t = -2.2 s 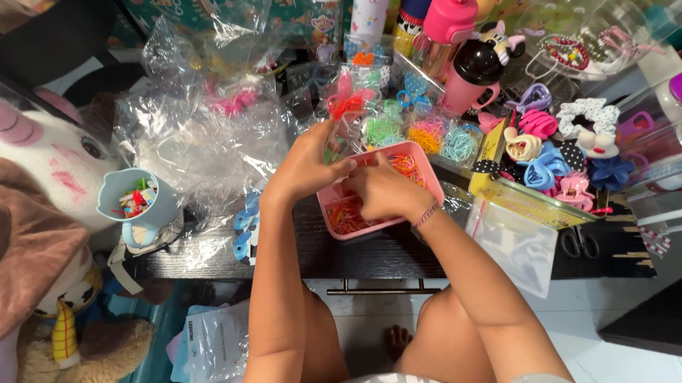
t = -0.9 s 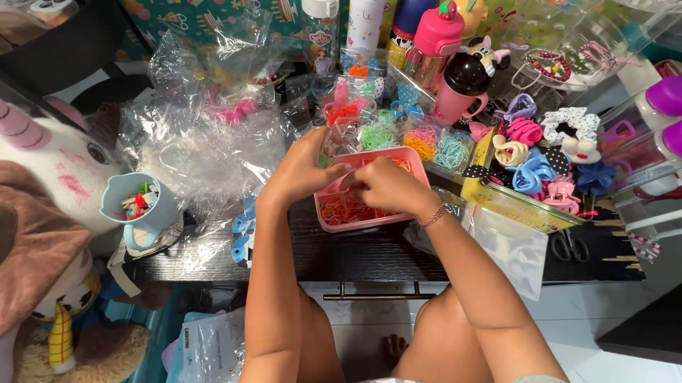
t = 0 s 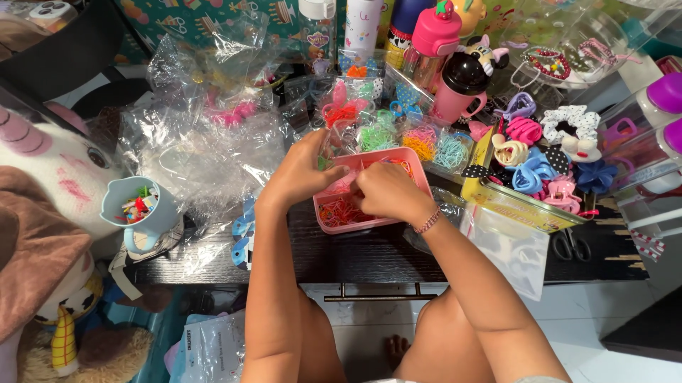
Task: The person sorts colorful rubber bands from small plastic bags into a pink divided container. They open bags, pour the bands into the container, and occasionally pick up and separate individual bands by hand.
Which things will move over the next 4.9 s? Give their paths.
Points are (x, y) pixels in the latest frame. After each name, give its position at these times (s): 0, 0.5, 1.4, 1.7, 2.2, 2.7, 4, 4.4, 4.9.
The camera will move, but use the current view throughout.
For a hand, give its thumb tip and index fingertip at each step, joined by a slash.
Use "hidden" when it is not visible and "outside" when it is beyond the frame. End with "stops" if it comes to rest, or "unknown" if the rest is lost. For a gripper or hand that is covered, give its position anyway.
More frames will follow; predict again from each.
small clear bag of green bands: (335, 149) (334, 150) (358, 162) stops
left hand: (345, 172)/(339, 148) (346, 171)/(340, 149) (374, 182)/(369, 153) (371, 181)/(364, 152) (366, 180)/(362, 150) (367, 182)/(362, 155) stops
right hand: (355, 204)/(369, 199) (350, 209)/(359, 204) (398, 148)/(396, 150) (414, 182)/(410, 184) (405, 183)/(404, 185) (404, 171)/(409, 170) (420, 186)/(412, 190) (412, 187)/(408, 188) (403, 168)/(402, 169)

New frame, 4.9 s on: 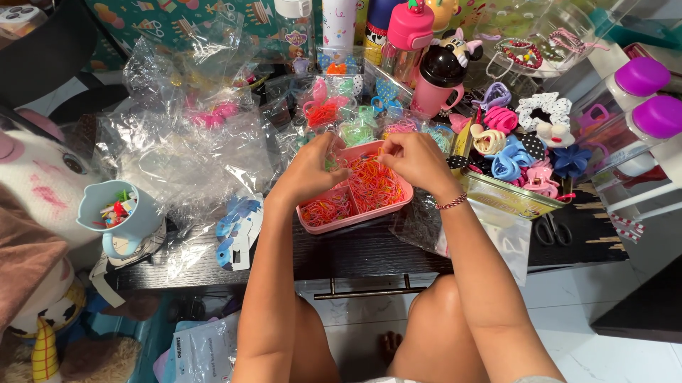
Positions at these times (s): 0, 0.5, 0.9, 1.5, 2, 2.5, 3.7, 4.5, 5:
pale green rubber band: (372, 157) (367, 156) (350, 152) hidden hidden hidden hidden hidden hidden
right hand: (382, 159)/(382, 160) (377, 159)/(369, 152) (354, 146)/(354, 147) (391, 183)/(392, 187) (388, 172)/(391, 177) (372, 147)/(375, 152) (386, 180)/(391, 188) (381, 162)/(376, 163) (380, 154)/(376, 152)

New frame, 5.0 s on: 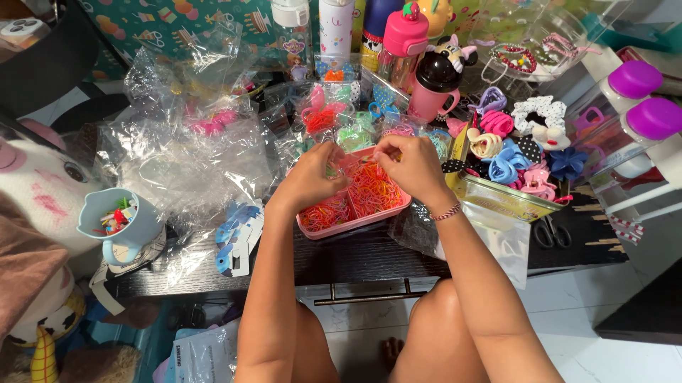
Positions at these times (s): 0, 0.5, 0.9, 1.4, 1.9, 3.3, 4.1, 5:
pale green rubber band: (375, 162) (362, 163) (350, 165) hidden hidden hidden hidden hidden
right hand: (378, 158)/(373, 156) (388, 148)/(389, 153) (361, 153)/(358, 159) (384, 162)/(369, 161) (373, 202)/(366, 200) (381, 172)/(371, 171) (367, 176)/(361, 174) (350, 163)/(350, 161)

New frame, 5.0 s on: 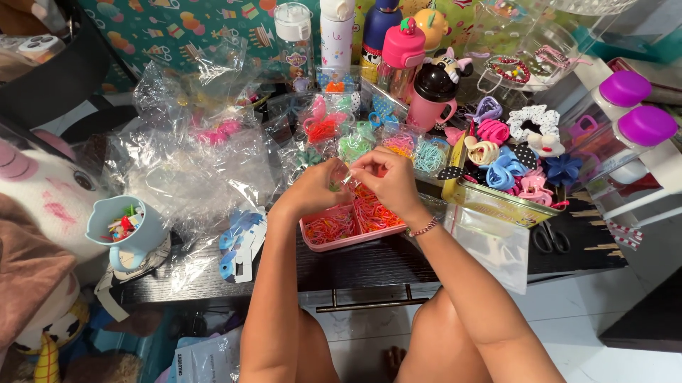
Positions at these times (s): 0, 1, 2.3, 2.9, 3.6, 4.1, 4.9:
pale green rubber band: hidden hidden (376, 195) (352, 174) hidden hidden hidden
right hand: (351, 172)/(351, 170) (367, 192)/(366, 186) (383, 190)/(372, 192) (365, 167)/(358, 166) (398, 181)/(393, 181) (389, 179)/(385, 177) (378, 177)/(376, 180)

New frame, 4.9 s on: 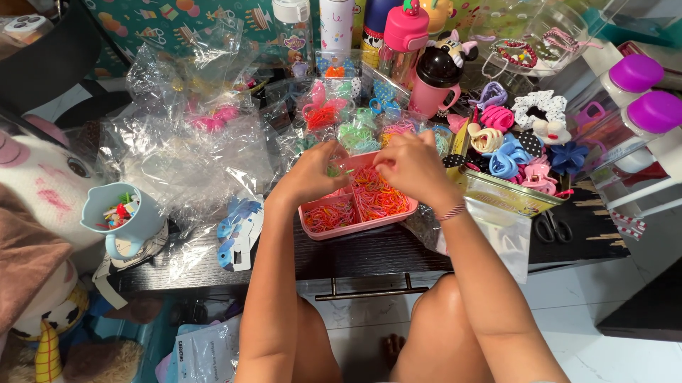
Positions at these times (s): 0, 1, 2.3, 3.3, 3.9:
small clear bag of green bands: (337, 165) (344, 166) (338, 167) (351, 172) (351, 174)
left hand: (349, 181)/(345, 158) (356, 182)/(351, 159) (350, 180)/(347, 160) (365, 190)/(370, 167) (364, 193)/(367, 167)
right hand: (379, 164)/(377, 167) (357, 159)/(355, 157) (383, 172)/(384, 176) (381, 159)/(380, 164) (389, 168)/(394, 175)

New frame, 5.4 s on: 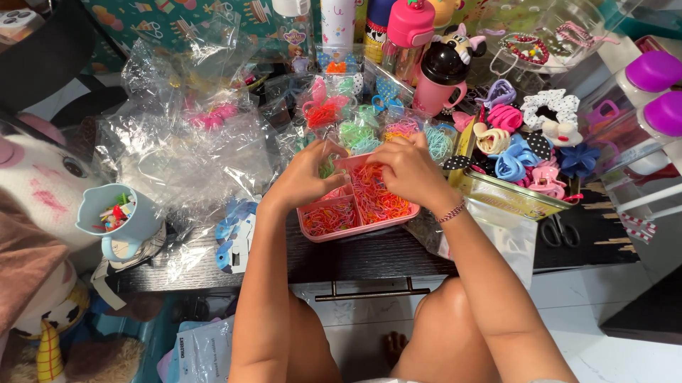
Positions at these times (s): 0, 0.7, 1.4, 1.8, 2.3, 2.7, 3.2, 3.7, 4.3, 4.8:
small clear bag of green bands: (330, 165) (332, 168) (333, 167) (333, 168) (343, 177) (348, 177) stops
dark rubber band: hidden hidden hidden (358, 185) (373, 183) hidden hidden hidden hidden hidden
left hand: (344, 178)/(346, 156) (347, 179)/(347, 158) (346, 181)/(348, 162) (346, 179)/(347, 159) (359, 192)/(364, 177) (368, 195)/(372, 175) (361, 191)/(366, 171) (363, 188)/(369, 167) stops
right hand: (384, 166)/(367, 165) (357, 193)/(361, 187) (369, 193)/(363, 186) (367, 180)/(359, 179) (377, 169)/(370, 168) (379, 171)/(372, 169) (392, 169)/(374, 170) (377, 167)/(367, 163) (376, 175)/(369, 170) (375, 159)/(378, 160)

